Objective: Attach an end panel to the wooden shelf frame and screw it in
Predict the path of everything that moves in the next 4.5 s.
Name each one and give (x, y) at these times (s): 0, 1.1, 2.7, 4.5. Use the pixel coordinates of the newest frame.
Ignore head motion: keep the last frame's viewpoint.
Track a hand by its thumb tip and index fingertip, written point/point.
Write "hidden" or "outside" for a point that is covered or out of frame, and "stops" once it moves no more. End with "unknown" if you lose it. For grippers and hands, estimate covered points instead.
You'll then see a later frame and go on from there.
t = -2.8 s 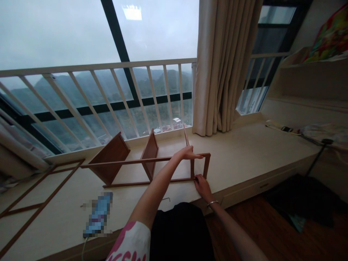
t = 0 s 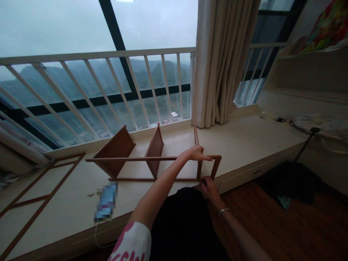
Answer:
right hand: (204, 183)/(202, 179) (181, 186)/(179, 185) (172, 181)/(172, 180) unknown

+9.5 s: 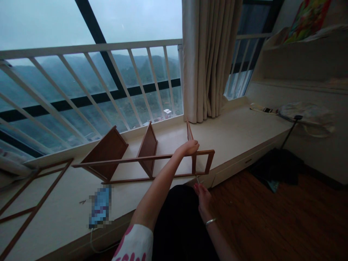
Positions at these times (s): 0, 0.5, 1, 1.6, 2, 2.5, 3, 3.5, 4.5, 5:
right hand: (200, 186)/(199, 185) (199, 186)/(199, 186) (197, 184)/(197, 182) (194, 188)/(193, 181) (197, 188)/(195, 184) (197, 188)/(197, 186) (196, 188)/(196, 184) (199, 187)/(196, 184) stops

